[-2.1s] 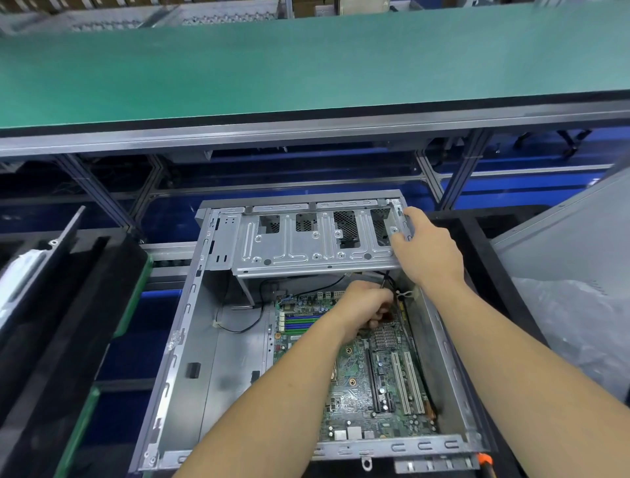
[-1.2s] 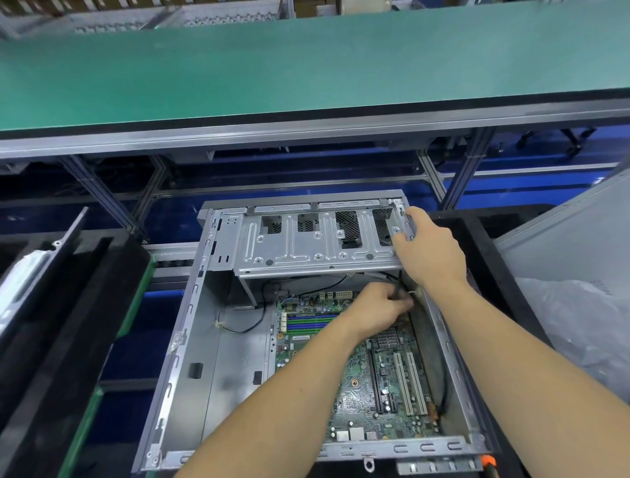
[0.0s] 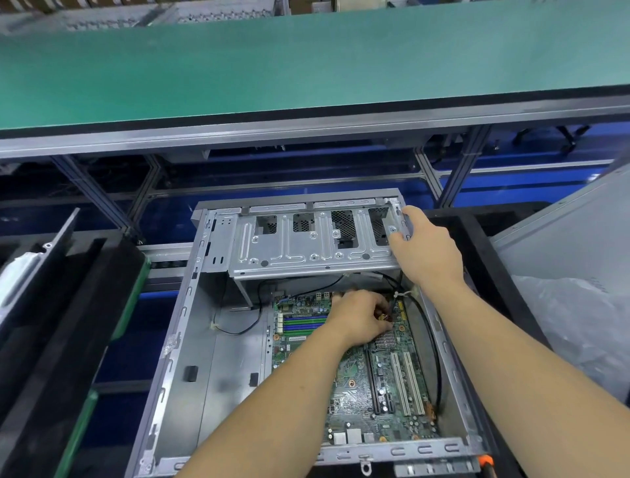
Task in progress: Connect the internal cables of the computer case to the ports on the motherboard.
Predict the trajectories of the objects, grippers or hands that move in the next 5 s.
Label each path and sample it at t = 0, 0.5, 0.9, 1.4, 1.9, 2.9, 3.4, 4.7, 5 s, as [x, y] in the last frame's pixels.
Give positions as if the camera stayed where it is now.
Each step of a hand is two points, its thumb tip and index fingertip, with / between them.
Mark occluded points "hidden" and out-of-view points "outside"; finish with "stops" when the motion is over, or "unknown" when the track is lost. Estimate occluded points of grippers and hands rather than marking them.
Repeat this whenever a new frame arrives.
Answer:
left hand: [394, 321]/[389, 310] [397, 327]/[393, 312] [400, 312]/[397, 310] [396, 308]/[393, 306] [394, 309]/[390, 307] [396, 299]/[395, 293] [401, 300]/[397, 294] stops

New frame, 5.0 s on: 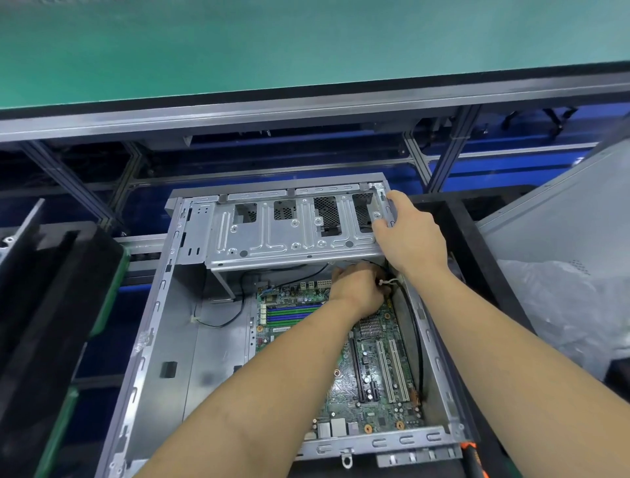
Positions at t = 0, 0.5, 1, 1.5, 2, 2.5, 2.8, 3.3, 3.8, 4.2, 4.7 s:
left hand: [386, 285]/[387, 281] [386, 286]/[384, 286] [386, 283]/[386, 278] [384, 284]/[386, 278] [386, 284]/[385, 279] [386, 282]/[385, 277] [386, 286]/[385, 283] [389, 285]/[383, 279] [352, 280]/[355, 283] [385, 288]/[384, 278] [387, 285]/[385, 280]

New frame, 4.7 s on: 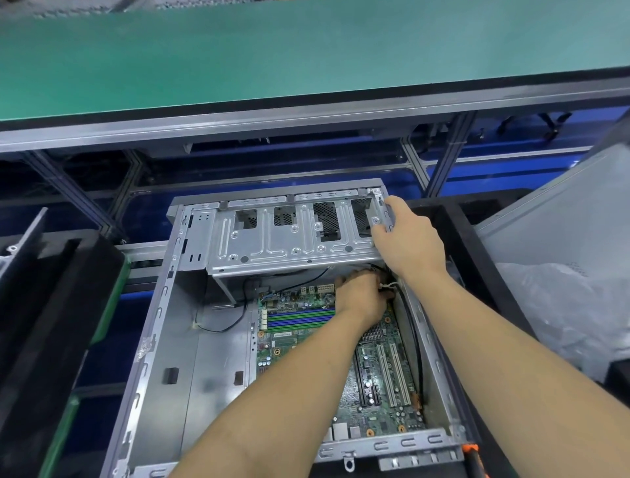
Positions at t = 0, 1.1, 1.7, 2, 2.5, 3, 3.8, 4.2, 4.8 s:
left hand: [387, 289]/[385, 284] [392, 288]/[384, 281] [393, 289]/[385, 283] [392, 289]/[383, 283] [380, 289]/[382, 284] [376, 288]/[377, 287] [380, 287]/[378, 292] [342, 281]/[335, 303] [273, 330]/[288, 323]
right hand: [380, 222]/[388, 196] [382, 223]/[388, 196] [381, 222]/[389, 196] [381, 222]/[389, 196] [380, 223]/[387, 196] [381, 222]/[389, 196] [381, 223]/[389, 196] [384, 220]/[392, 214] [319, 275]/[321, 268]

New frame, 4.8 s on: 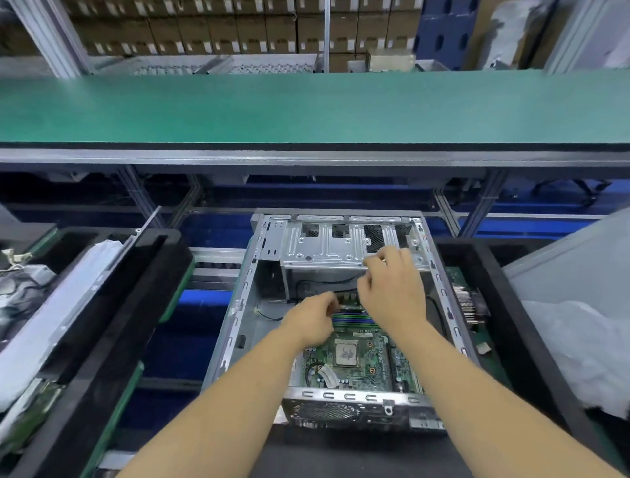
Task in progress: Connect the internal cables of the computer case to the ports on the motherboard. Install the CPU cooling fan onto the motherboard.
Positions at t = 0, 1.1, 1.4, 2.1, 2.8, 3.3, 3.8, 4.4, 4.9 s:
CPU cooling fan with heatsink: [470, 305] [470, 305] [470, 305] [480, 308] [474, 299] [488, 244] [370, 270] [345, 304] [348, 315]
left hand: [323, 320]/[335, 317] [336, 361]/[333, 359] [365, 293]/[369, 298] [471, 289]/[472, 282] [460, 296]/[461, 276] [505, 284]/[484, 204] [390, 309]/[367, 222] [354, 337]/[351, 265] [346, 295]/[323, 257]
right hand: [369, 276]/[370, 271] [345, 343]/[345, 348] [381, 277]/[368, 275] [483, 312]/[469, 281] [477, 320]/[461, 274] [487, 269]/[482, 215] [381, 302]/[361, 251] [357, 290]/[355, 286] [334, 312]/[342, 312]

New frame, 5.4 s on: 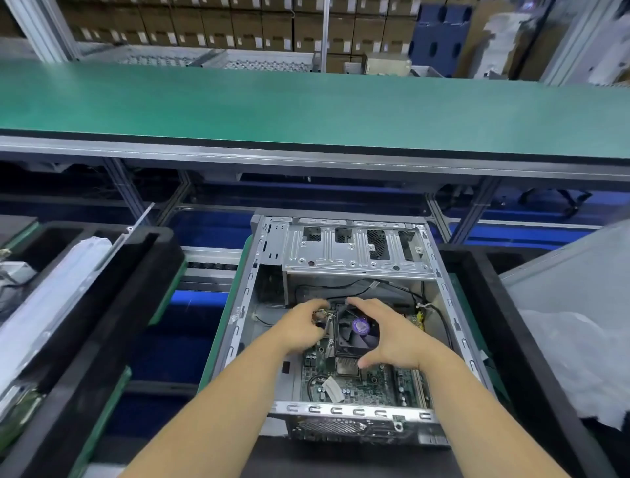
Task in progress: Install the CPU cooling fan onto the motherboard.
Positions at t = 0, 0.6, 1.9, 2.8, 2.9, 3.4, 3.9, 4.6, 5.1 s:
CPU cooling fan with heatsink: [358, 330] [370, 327] [352, 348] [349, 349] [349, 349] [349, 351] [350, 352] [351, 354] [348, 362]
left hand: [322, 331]/[331, 310] [324, 310]/[326, 317] [296, 319]/[303, 313] [303, 345]/[300, 357] [305, 371]/[300, 381] [313, 390]/[323, 391] [306, 395]/[307, 403] [310, 383]/[310, 404] [317, 347]/[308, 392]
right hand: [354, 367]/[348, 298] [363, 358]/[364, 297] [349, 384]/[342, 314] [342, 384]/[337, 316] [343, 384]/[337, 317] [344, 392]/[335, 321] [342, 386]/[337, 322] [343, 329]/[342, 307] [367, 322]/[387, 339]

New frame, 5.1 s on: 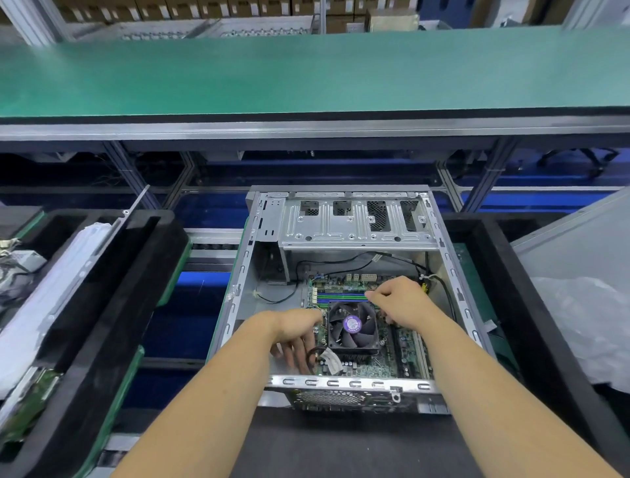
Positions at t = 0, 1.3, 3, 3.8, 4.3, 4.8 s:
left hand: [318, 321]/[310, 365] [291, 302]/[299, 303] [282, 286]/[281, 285] [282, 290]/[283, 286] unknown
right hand: [369, 295]/[389, 311] [319, 303]/[313, 305] [322, 308]/[318, 312] [326, 307]/[325, 311] [322, 310]/[322, 311] [323, 309]/[318, 311]

